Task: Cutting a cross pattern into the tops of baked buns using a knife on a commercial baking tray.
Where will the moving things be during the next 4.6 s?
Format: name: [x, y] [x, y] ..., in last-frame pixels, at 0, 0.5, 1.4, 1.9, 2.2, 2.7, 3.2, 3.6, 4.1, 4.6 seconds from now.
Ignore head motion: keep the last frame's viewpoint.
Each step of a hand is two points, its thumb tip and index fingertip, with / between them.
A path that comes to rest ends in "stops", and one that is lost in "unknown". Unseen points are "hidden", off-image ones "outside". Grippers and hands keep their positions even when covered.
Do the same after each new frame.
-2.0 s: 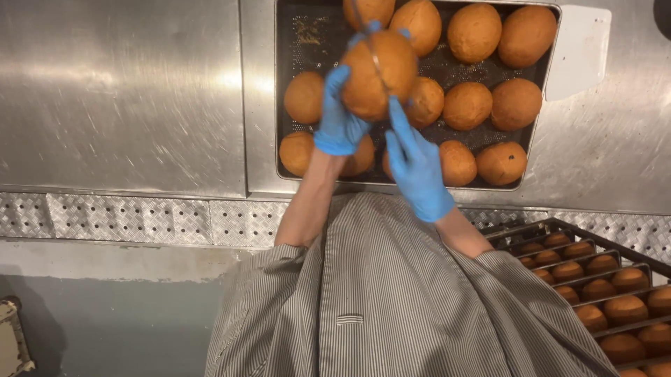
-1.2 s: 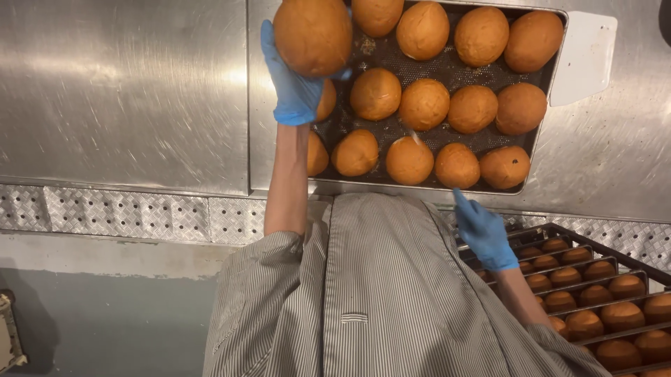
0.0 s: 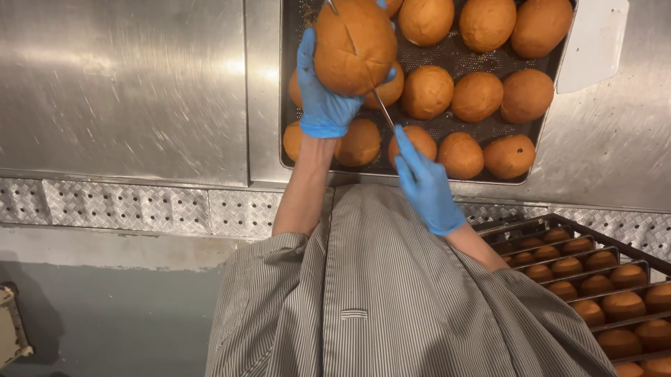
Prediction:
long serrated bread knife: [372, 89] [454, 142] [388, 57] [381, 75] [381, 109] [479, 119] [497, 88] [431, 55] [407, 64] [395, 75]
round golden-brown bun: [354, 46] hidden [413, 78] [443, 73] [434, 52] [332, 28] [317, 4] stops
round golden-brown bun: [391, 4] [391, 4] [391, 4] [391, 4] [391, 4] [391, 4] [365, 18] [386, 40] [451, 49] [439, 44]
left hand: [312, 36]/[344, 14] [283, 28]/outside [333, 49]/[357, 14] [321, 47]/[356, 23] [290, 19]/outside [281, 7]/outside [339, 28]/[331, 2] [325, 40]/[356, 24] [354, 43]/[393, 24] [341, 32]/[383, 4]
right hand: [400, 161]/[399, 128] [467, 201]/[469, 169] [396, 139]/[401, 98] [391, 147]/[395, 107] [404, 176]/[404, 137] [485, 206]/[495, 166] [488, 181]/[503, 141] [437, 159]/[447, 121] [415, 161]/[425, 126] [406, 159]/[412, 125]

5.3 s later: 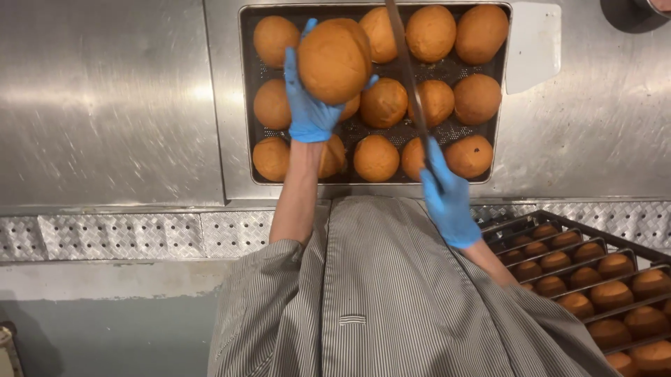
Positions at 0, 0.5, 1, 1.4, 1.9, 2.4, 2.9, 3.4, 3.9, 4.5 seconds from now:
long serrated bread knife: [411, 86] [370, 88] [370, 91] [355, 102] [435, 103] [365, 77] [362, 59] [370, 117] [470, 117] [494, 106]
round golden-brown bun: [332, 63] [331, 58] [337, 62] [314, 50] [326, 54] [336, 59] [345, 66] [339, 51] [332, 50] [333, 52]
round golden-brown bun: [379, 32] [379, 32] [379, 32] [379, 32] [379, 32] [379, 32] [379, 32] [379, 32] [379, 32] [428, 51]
left hand: [289, 51]/[311, 23] [305, 55]/[325, 19] [314, 60]/[343, 26] [285, 49]/[316, 21] [284, 52]/[302, 27] [302, 58]/[327, 22] [316, 64]/[342, 34] [295, 45]/[328, 23] [313, 38]/[300, 30] [391, 57]/[380, 33]
right hand: [423, 177]/[429, 140] [388, 165]/[392, 129] [390, 170]/[392, 135] [387, 176]/[385, 142] [442, 191]/[448, 158] [387, 164]/[390, 127] [375, 139]/[375, 97] [394, 188]/[394, 152] [484, 208]/[489, 170] [490, 199]/[503, 161]

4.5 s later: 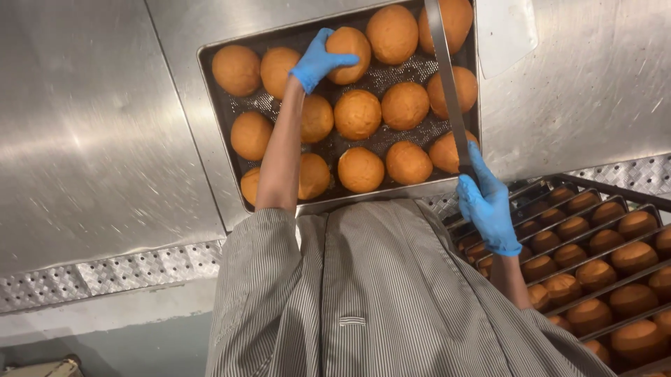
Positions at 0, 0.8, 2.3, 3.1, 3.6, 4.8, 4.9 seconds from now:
long serrated bread knife: [449, 89] [368, 72] [393, 96] [342, 69] [353, 114] [352, 100] [352, 110]
round golden-brown bun: [347, 54] [354, 66] [314, 71] [338, 82] [321, 76] [311, 68] [306, 68]
left hand: [351, 56]/[338, 35] [319, 54]/[347, 26] [273, 59]/[291, 32] [306, 71]/[328, 44] [282, 59]/[310, 23] [271, 60]/[294, 22] [274, 60]/[293, 22]
right hand: [461, 181]/[469, 141] [385, 156]/[387, 118] [416, 185]/[419, 149] [367, 148]/[364, 106] [390, 190]/[386, 155] [375, 178]/[375, 138] [378, 188]/[378, 149]

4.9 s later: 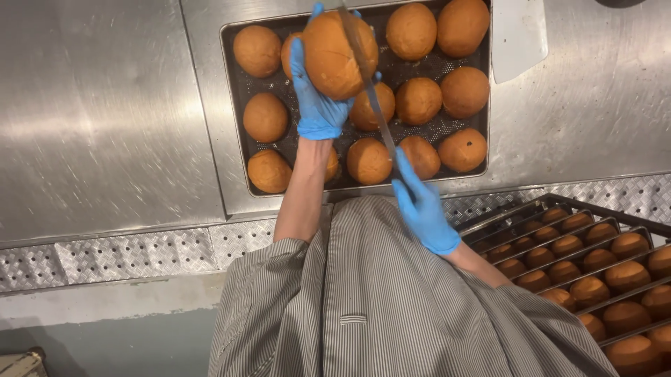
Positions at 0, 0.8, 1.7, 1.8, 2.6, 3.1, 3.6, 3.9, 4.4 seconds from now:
long serrated bread knife: [375, 103] [385, 109] [518, 85] [521, 83] [444, 64] [424, 69] [416, 87] [408, 62] [462, 158]
round golden-brown bun: [340, 54] [367, 56] [351, 40] stops
round golden-brown bun: [411, 30] [411, 30] [411, 30] [410, 29] [474, 41] [466, 60] [455, 64] [467, 74] [363, 43]
left hand: [303, 47]/[323, 11] [322, 44]/[351, 23] [376, 24]/[355, 14] [382, 30]/[354, 23] [378, 46]/[404, 33] [374, 48]/[399, 19] [370, 52]/[403, 27] [371, 60]/[401, 23] [304, 42]/[328, 16]
right hand: [396, 183]/[399, 144] [394, 167]/[397, 128] [525, 175]/[536, 137] [527, 174]/[540, 135] [453, 155]/[464, 113] [433, 163]/[442, 125] [432, 168]/[437, 132] [426, 156]/[429, 114] [477, 205]/[476, 173]

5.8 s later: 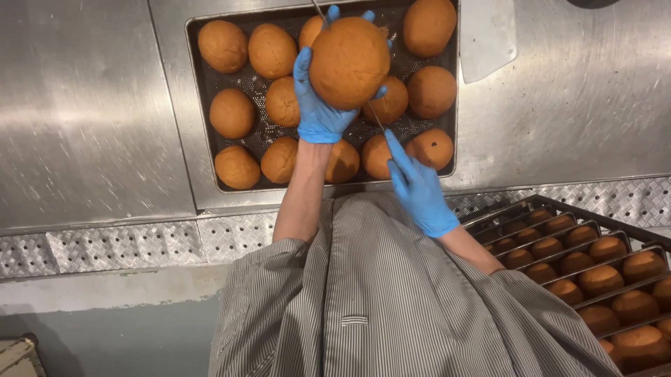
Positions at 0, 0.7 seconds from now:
long serrated bread knife: [365, 96] [398, 73]
round golden-brown bun: [349, 62] [340, 51]
left hand: [307, 53]/[335, 16] [299, 48]/[311, 21]
right hand: [390, 169]/[389, 135] [410, 164]/[419, 126]

